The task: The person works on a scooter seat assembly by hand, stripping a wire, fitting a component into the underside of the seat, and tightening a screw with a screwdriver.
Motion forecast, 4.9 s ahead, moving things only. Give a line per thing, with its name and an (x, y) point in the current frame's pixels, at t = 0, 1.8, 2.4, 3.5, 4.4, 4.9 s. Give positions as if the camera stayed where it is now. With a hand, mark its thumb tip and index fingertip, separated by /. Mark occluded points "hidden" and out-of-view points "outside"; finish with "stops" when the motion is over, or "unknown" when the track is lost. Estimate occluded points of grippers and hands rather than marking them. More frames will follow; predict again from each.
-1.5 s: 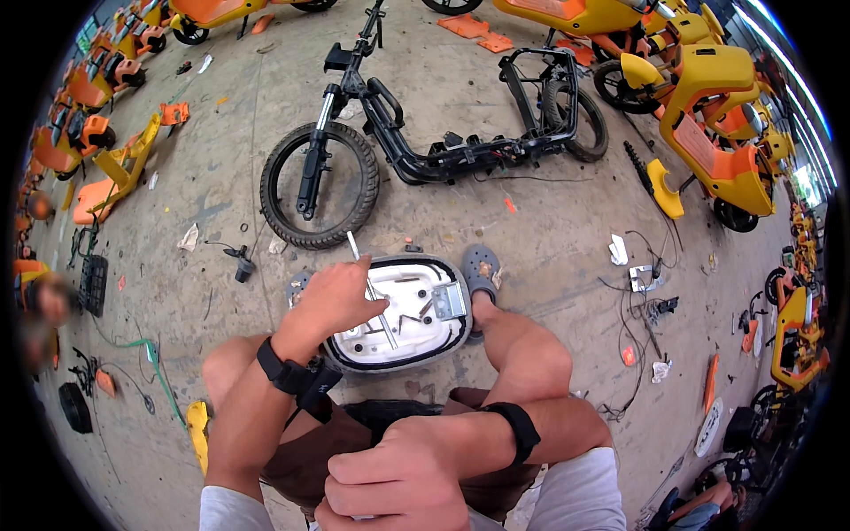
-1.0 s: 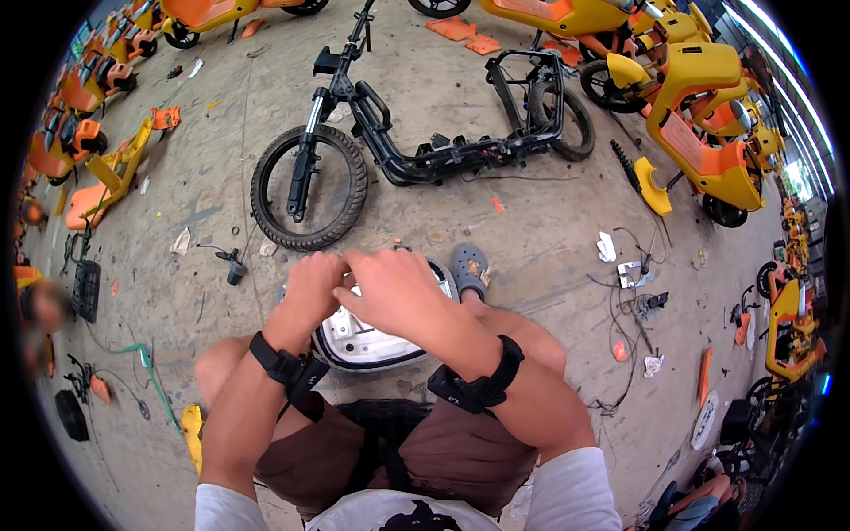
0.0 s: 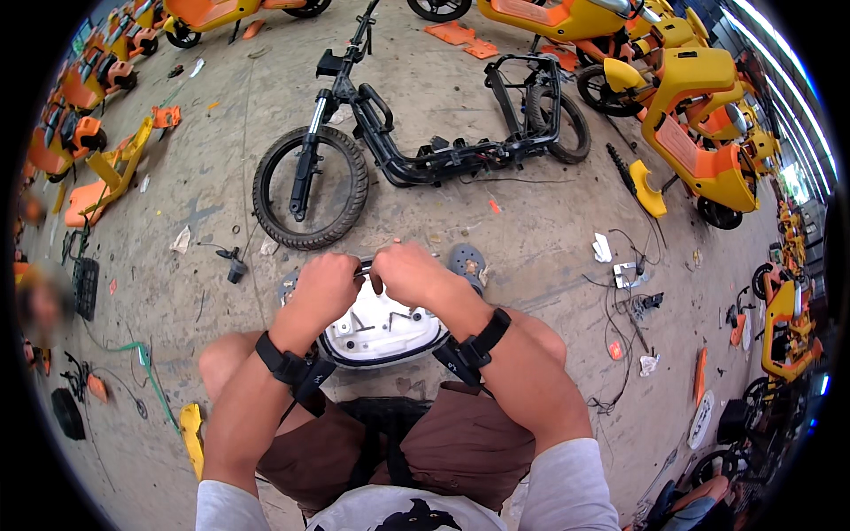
silver T-handle socket wrench: (367, 268) (358, 272) (363, 273) (378, 283) (370, 269) (368, 268)
left hand: (358, 276)/(353, 271) (361, 268)/(351, 261) (357, 294)/(353, 290) (359, 308)/(347, 302) (362, 288)/(358, 281) (365, 289)/(358, 280)
right hand: (385, 278)/(382, 277) (380, 276)/(370, 265) (374, 283)/(372, 281) (386, 267)/(388, 265) (377, 267)/(369, 261) (374, 262)/(368, 247)

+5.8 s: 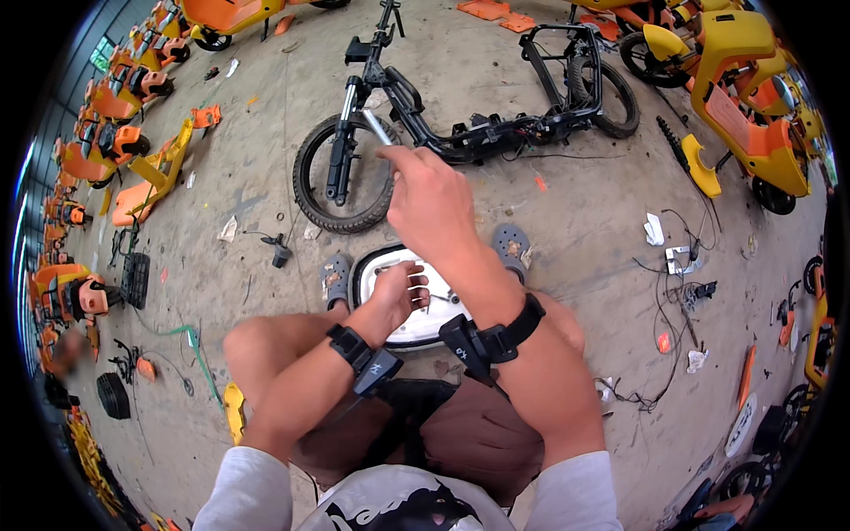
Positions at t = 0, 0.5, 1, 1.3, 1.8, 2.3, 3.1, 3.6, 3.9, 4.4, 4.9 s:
silver T-handle socket wrench: (394, 149) (405, 136) (420, 140) (413, 153) (417, 153) (409, 205) (369, 260) (370, 268) stops
left hand: (412, 268)/(419, 272) (416, 278)/(412, 273) (412, 287)/(409, 287) (421, 308)/(417, 304) (419, 316)/(419, 312) (416, 297)/(413, 299) (365, 245)/(369, 232) stops
right hand: (402, 184)/(385, 156) (422, 174)/(407, 146) (429, 163)/(418, 138) (426, 172)/(412, 150) (431, 181)/(422, 149) (417, 213)/(413, 197) (394, 285)/(389, 278) (394, 297)/(388, 286) (397, 296)/(389, 288) (398, 299)/(391, 293) (399, 302)/(393, 297)

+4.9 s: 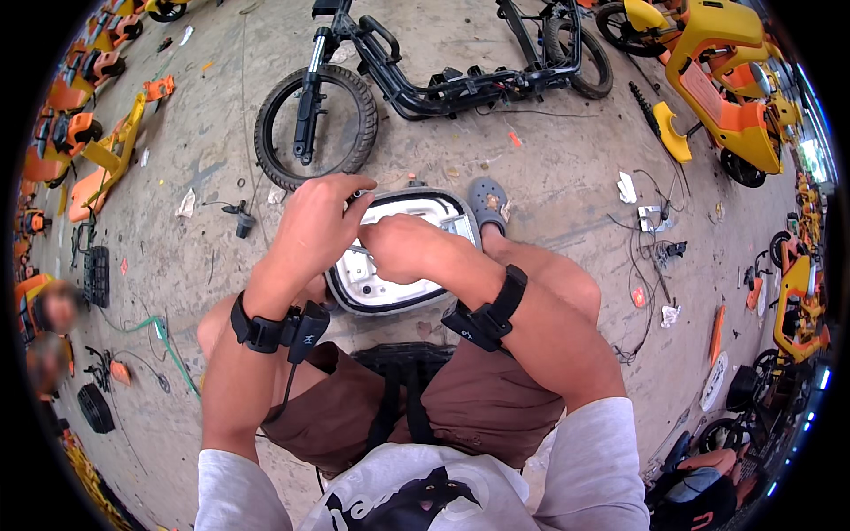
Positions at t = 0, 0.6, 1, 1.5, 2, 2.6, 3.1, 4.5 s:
silver T-handle socket wrench: (356, 228) (360, 232) (363, 232) (363, 243) (361, 250) (365, 259) (368, 251) (379, 262)
left hand: (366, 196)/(366, 184) (367, 209)/(370, 195) (360, 230)/(358, 229) (361, 234)/(355, 234) (360, 240)/(349, 240) (360, 249)/(351, 249) (364, 245)/(354, 246) (369, 292)/(352, 284)
right hand: (392, 260)/(383, 254) (388, 265)/(379, 259) (393, 268)/(380, 261) (403, 278)/(395, 271) (399, 281)/(391, 273) (395, 291)/(393, 283) (399, 284)/(393, 276) (400, 256)/(400, 251)

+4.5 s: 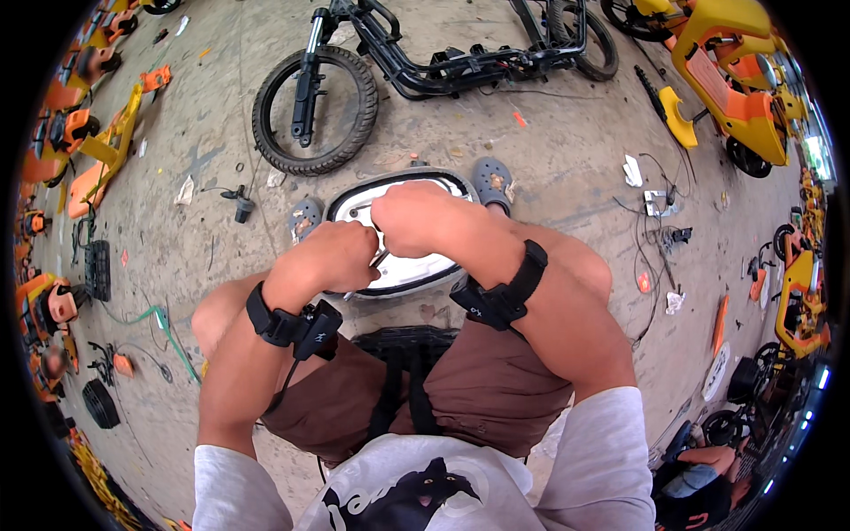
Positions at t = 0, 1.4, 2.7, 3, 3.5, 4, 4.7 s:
silver T-handle socket wrench: (380, 242) (381, 224) (375, 212) (379, 226) (393, 232) (374, 214) (392, 224)
left hand: (370, 273)/(353, 265) (368, 238)/(362, 234) (370, 219)/(370, 212) (370, 245)/(359, 240) (383, 258)/(373, 253) (371, 223)/(363, 214) (372, 240)/(365, 231)
right hand: (402, 236)/(402, 231) (406, 227)/(400, 224) (419, 237)/(410, 233) (402, 219)/(397, 216) (399, 233)/(403, 225) (409, 230)/(398, 234) (403, 234)/(400, 232)

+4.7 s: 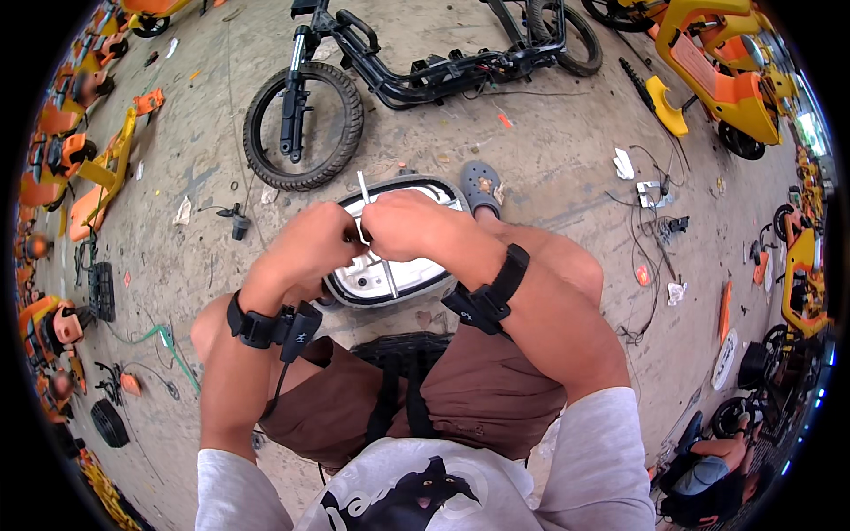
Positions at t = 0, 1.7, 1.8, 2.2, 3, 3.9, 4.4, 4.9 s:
silver T-handle socket wrench: (376, 232) (385, 239) (383, 239) (380, 247) (359, 232) (343, 220) (349, 215) (359, 204)
left hand: (356, 249)/(350, 241) (365, 242)/(360, 235) (367, 246)/(363, 240) (372, 255)/(368, 246) (367, 248)/(348, 241) (347, 235)/(333, 224) (357, 250)/(343, 240) (350, 226)/(329, 222)
right hand: (387, 242)/(384, 240) (382, 219)/(379, 213) (378, 216)/(375, 208) (379, 232)/(369, 201) (366, 224)/(363, 217) (385, 242)/(376, 238) (369, 214)/(367, 210) (386, 236)/(378, 233)

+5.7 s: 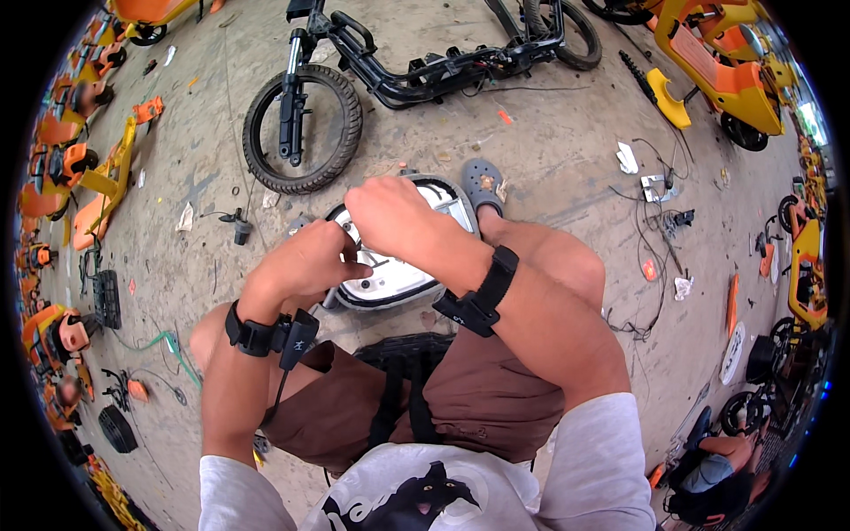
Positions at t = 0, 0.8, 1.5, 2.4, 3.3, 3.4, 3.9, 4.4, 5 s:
silver T-handle socket wrench: (355, 240) (343, 216) (368, 237) (359, 231) (321, 148) (330, 147) (315, 161) (312, 164) (318, 169)
left hand: (363, 274)/(349, 263) (357, 251)/(342, 239) (371, 279)/(360, 259) (362, 270)/(344, 261) (425, 315)/(437, 326) (416, 327)/(426, 328) (428, 254)/(429, 255) (380, 287)/(379, 290) (377, 276)/(374, 278)
right hand: (371, 225)/(369, 215) (383, 233)/(356, 214) (377, 221)/(377, 212) (368, 212)/(368, 205) (359, 180)/(333, 167) (365, 181)/(351, 174) (354, 188)/(349, 183) (355, 194)/(353, 189) (363, 195)/(361, 192)

